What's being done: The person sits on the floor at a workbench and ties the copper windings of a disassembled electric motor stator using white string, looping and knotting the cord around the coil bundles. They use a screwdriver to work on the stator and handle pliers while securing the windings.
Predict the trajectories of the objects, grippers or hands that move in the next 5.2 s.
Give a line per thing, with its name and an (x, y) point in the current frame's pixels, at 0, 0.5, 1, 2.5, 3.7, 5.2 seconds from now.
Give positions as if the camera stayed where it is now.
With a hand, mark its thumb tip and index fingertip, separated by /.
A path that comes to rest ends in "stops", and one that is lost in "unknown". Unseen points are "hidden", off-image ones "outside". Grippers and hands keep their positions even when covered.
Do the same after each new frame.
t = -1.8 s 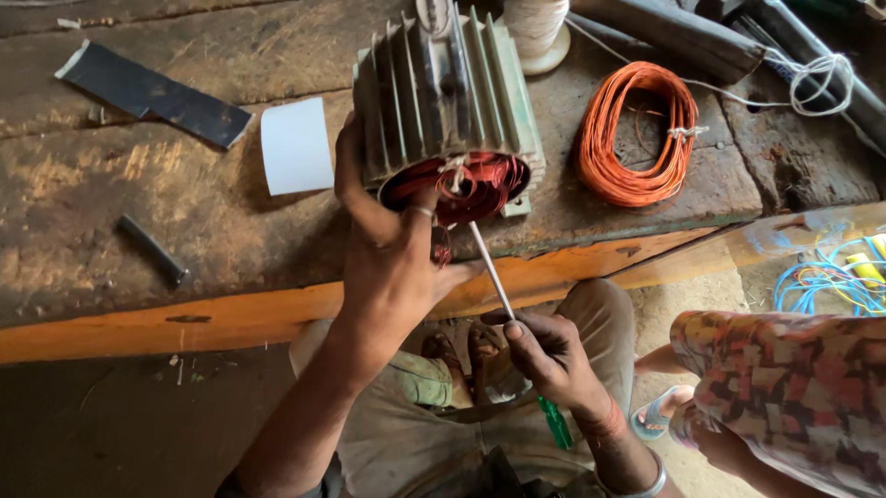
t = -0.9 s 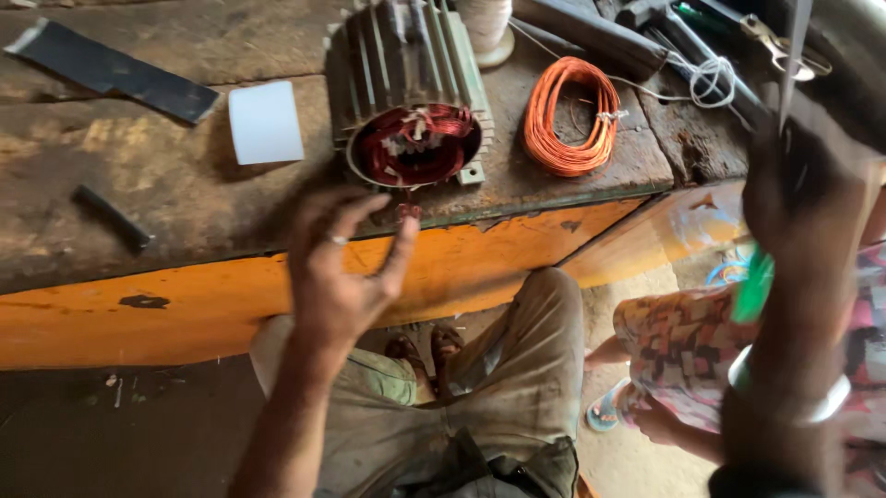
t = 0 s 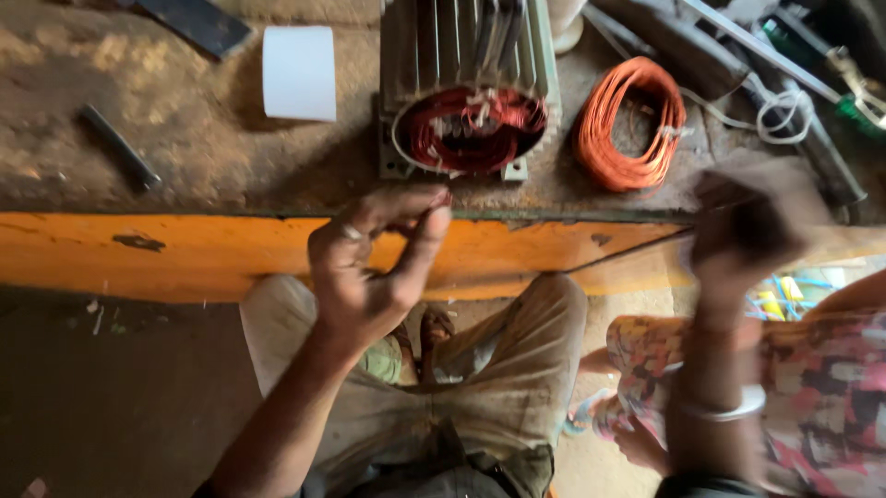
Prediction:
white string: (781, 116) (781, 116) (781, 116) (732, 213) (552, 352) (662, 222)
left hand: (439, 221)/(433, 205) (449, 217)/(439, 175) (417, 202)/(394, 179) (605, 368)/(604, 335) (222, 378)/(235, 374) (477, 227)/(467, 188)
right hand: (723, 185)/(727, 179) (481, 213)/(485, 190) (556, 189)/(567, 179) (756, 209)/(749, 208) (747, 318)/(735, 297) (500, 159)/(495, 152)

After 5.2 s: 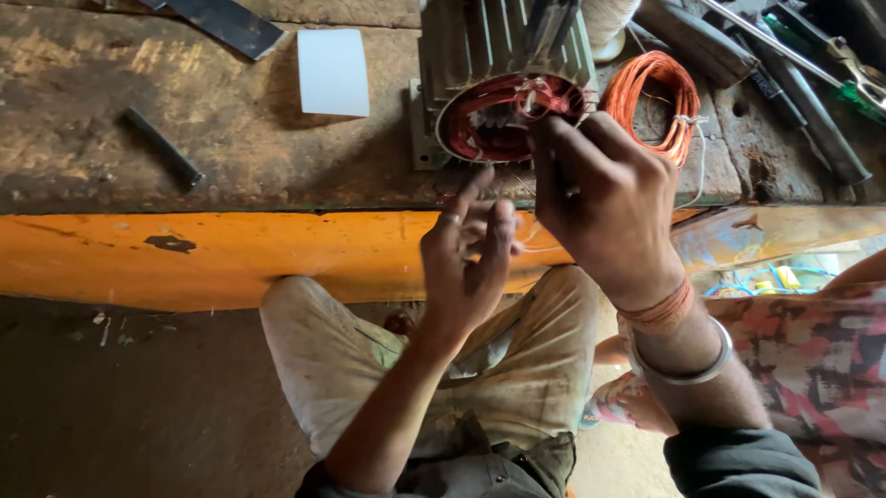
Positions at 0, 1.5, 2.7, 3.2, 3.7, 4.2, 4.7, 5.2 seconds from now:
white string: (692, 194) (521, 248) (529, 256) (534, 268) (534, 250) (530, 258) (535, 256) (531, 279)
left hand: (507, 211)/(493, 175) (484, 168)/(467, 157) (495, 169)/(485, 170) (494, 173)/(475, 190) (510, 161)/(491, 171) (504, 170)/(483, 151) (502, 166)/(489, 151) (497, 174)/(472, 170)
right hand: (539, 141)/(535, 135) (513, 183)/(497, 165) (501, 199)/(497, 168) (508, 194)/(490, 170) (500, 212)/(475, 152) (508, 202)/(494, 159) (489, 196)/(483, 167) (497, 209)/(464, 161)

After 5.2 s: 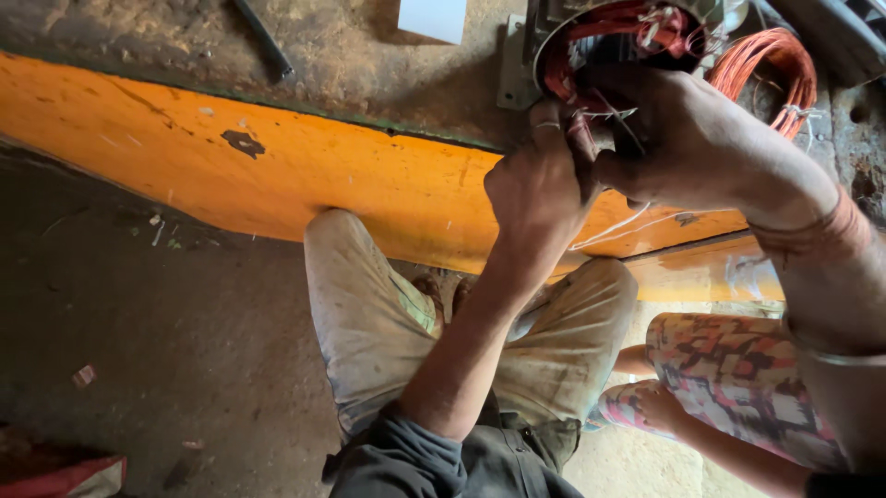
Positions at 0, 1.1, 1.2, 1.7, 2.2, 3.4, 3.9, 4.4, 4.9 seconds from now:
white string: (595, 238) (572, 197) (585, 203) (570, 221) (616, 156) (561, 120) (563, 103) (594, 134) (597, 138)
left hand: (583, 126)/(556, 117) (501, 271)/(502, 270) (499, 248)/(500, 245) (574, 208)/(570, 168) (575, 173)/(583, 141) (577, 137)/(565, 116) (597, 108)/(574, 102) (583, 116)/(578, 101) (582, 116)/(581, 107)
right hand: (582, 153)/(560, 95) (536, 269)/(533, 240) (542, 272)/(543, 249) (534, 288)/(544, 271) (664, 109)/(668, 93) (581, 110)/(575, 94) (590, 86)/(590, 88) (563, 69)/(571, 85) (572, 97)/(577, 92)

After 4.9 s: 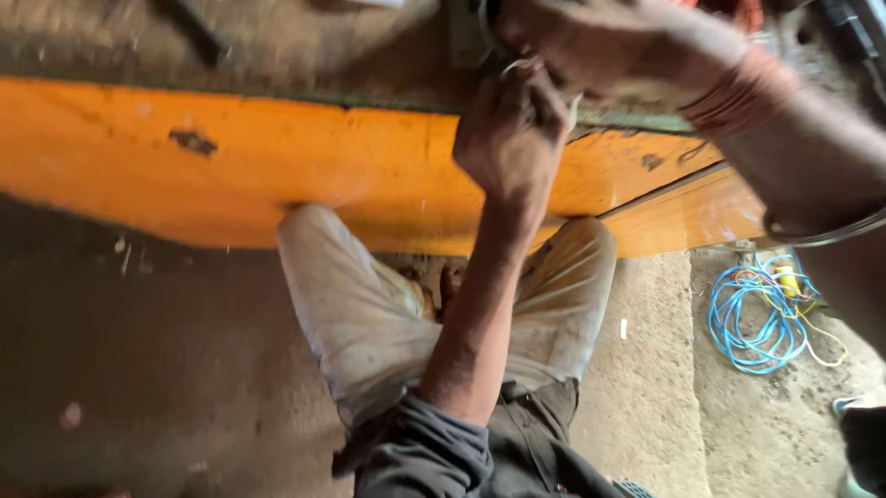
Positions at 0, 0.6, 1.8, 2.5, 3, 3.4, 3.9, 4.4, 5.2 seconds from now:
white string: (554, 86) (564, 77) (582, 119) (616, 118) (579, 143) (569, 108) (544, 95) (549, 80) (548, 124)
left hand: (536, 65)/(534, 56) (546, 63)/(520, 64) (547, 122)/(534, 109) (525, 129)/(511, 125) (544, 109)/(525, 97) (553, 81)/(556, 81) (526, 102)/(535, 94) (542, 96)/(549, 95) (532, 119)/(526, 125)
right hand: (522, 45)/(527, 41) (557, 40)/(539, 38) (647, 173)/(641, 150) (679, 174)/(664, 164) (615, 205)/(607, 188) (615, 185)/(623, 167) (566, 117)/(599, 83) (566, 102)/(587, 73) (556, 179)/(622, 106)

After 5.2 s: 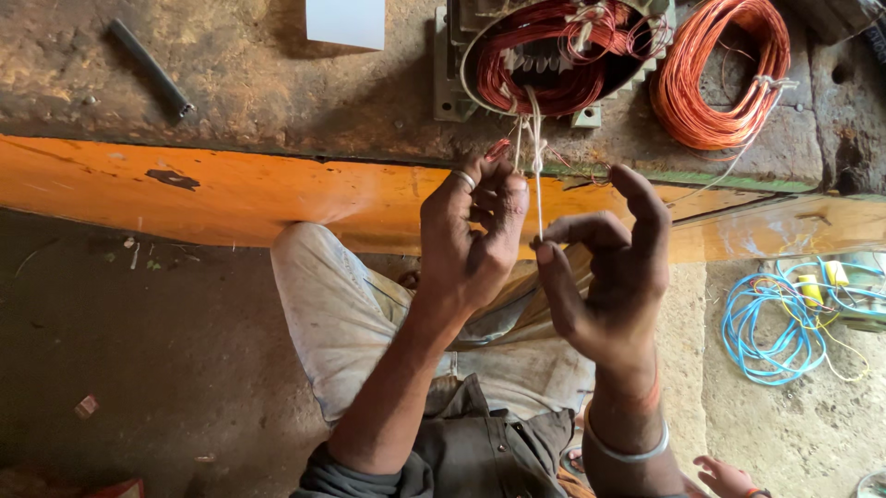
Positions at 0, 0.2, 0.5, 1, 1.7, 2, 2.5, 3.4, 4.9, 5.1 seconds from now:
white string: (537, 187) (535, 196) (527, 210) (526, 164) (530, 165) (528, 174) (531, 166) (554, 212) (529, 145) (533, 157)
left hand: (519, 181)/(515, 184) (519, 179)/(519, 174) (514, 188)/(528, 190) (526, 203)/(519, 205) (499, 211)/(495, 201) (537, 229)/(516, 171) (528, 204)/(526, 185) (515, 200)/(523, 191) (493, 156)/(529, 153) (478, 147)/(532, 139)
right hand: (544, 247)/(619, 176) (540, 279)/(610, 188) (524, 305)/(568, 237) (549, 203)/(540, 173) (548, 177)/(533, 157) (548, 176)/(527, 151) (553, 183)/(536, 167) (639, 304)/(589, 308) (522, 152)/(524, 179) (519, 161)/(534, 189)

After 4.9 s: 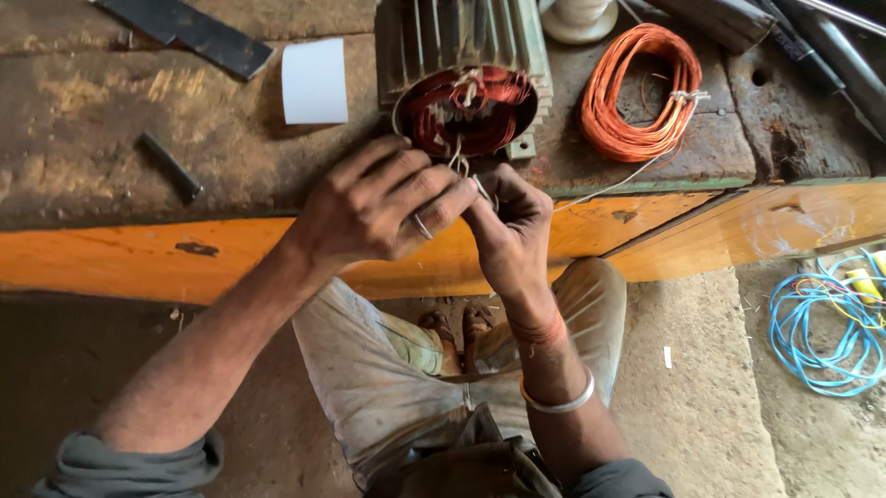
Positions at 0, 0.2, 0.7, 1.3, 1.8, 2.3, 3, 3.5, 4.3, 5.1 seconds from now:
white string: (471, 177) (479, 187) (497, 196) (475, 175) (473, 178) (480, 190) (480, 212) (507, 208) (504, 172) (496, 191)
left hand: (443, 191)/(467, 183) (435, 184)/(474, 171) (448, 188)/(455, 171) (453, 206)/(458, 173) (454, 203)/(450, 188) (453, 171)/(451, 164) (456, 154)/(453, 154) (451, 160)/(466, 142) (439, 155)/(460, 144) (484, 180)/(485, 171)
right hand: (468, 184)/(474, 206) (467, 191)/(484, 213) (466, 202)/(478, 183) (485, 189)/(475, 185) (474, 193)/(469, 184) (483, 205)/(497, 204) (472, 222)/(490, 227) (567, 277)/(570, 292) (519, 166)/(539, 121) (480, 203)/(489, 190)

